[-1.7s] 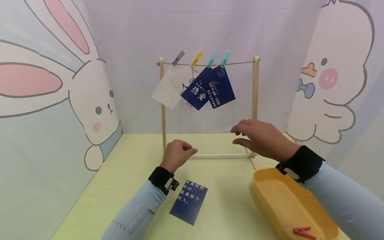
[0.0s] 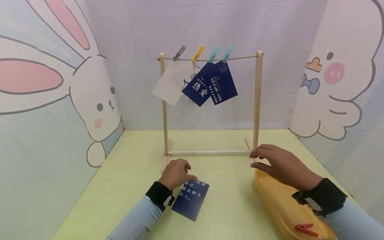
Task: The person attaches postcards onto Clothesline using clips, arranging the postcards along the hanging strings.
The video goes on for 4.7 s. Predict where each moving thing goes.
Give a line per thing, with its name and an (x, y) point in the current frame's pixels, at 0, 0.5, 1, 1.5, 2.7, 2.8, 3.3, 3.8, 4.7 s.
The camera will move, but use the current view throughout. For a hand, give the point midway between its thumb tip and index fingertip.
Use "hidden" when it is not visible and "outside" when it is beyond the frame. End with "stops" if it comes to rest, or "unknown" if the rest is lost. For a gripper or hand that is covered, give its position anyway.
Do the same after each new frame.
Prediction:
left hand: (196, 174) (195, 181) (195, 182) (194, 184) (194, 185) (194, 185) (194, 185) (196, 183) (266, 202)
right hand: (254, 163) (262, 179) (274, 196) (281, 204) (289, 210) (289, 211) (292, 211) (298, 215) (302, 221)

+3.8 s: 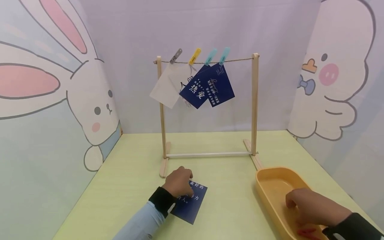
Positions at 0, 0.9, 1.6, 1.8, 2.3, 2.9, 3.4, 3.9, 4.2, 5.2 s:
red clothespin: (308, 233) (308, 233) (308, 233) (309, 235) (309, 237) (309, 235) (305, 221) (305, 219) (305, 216) (297, 201)
left hand: (195, 186) (265, 204) (265, 207) (265, 207) (265, 208) (265, 208) (265, 207) (263, 205) (251, 197) (201, 187)
right hand: (296, 216) (301, 223) (306, 232) (304, 234) (305, 236) (304, 234) (304, 224) (305, 221) (305, 219) (298, 206)

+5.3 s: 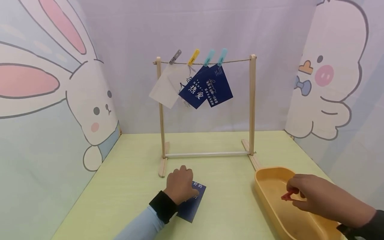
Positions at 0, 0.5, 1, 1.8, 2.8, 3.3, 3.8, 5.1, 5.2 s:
navy postcard with lines of white text: (188, 201) (188, 201) (188, 200) (186, 201) (191, 192) (197, 185) (199, 181) (212, 154) (212, 152)
red clothespin: (289, 195) (280, 186) (275, 182) (273, 183) (265, 176) (263, 171) (261, 168) (260, 146) (259, 144)
left hand: (196, 187) (191, 195) (191, 195) (190, 196) (195, 180) (198, 178) (198, 175) (208, 155) (208, 153)
right hand: (292, 201) (282, 193) (276, 190) (274, 190) (268, 180) (267, 177) (265, 173) (264, 151) (264, 149)

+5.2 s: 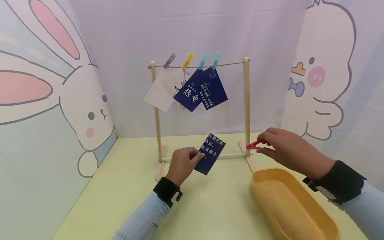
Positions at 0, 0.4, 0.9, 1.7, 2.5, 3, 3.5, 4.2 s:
navy postcard with lines of white text: (208, 154) (212, 149) (216, 140) (219, 118) (224, 108) (221, 98) (221, 95) (224, 88)
red clothespin: (254, 145) (253, 138) (252, 132) (250, 115) (248, 104) (246, 89) (243, 83) (241, 70)
left hand: (205, 155) (207, 149) (212, 142) (212, 121) (217, 108) (215, 99) (215, 94) (217, 87)
right hand: (259, 150) (257, 144) (257, 137) (255, 121) (254, 108) (252, 94) (248, 88) (246, 73)

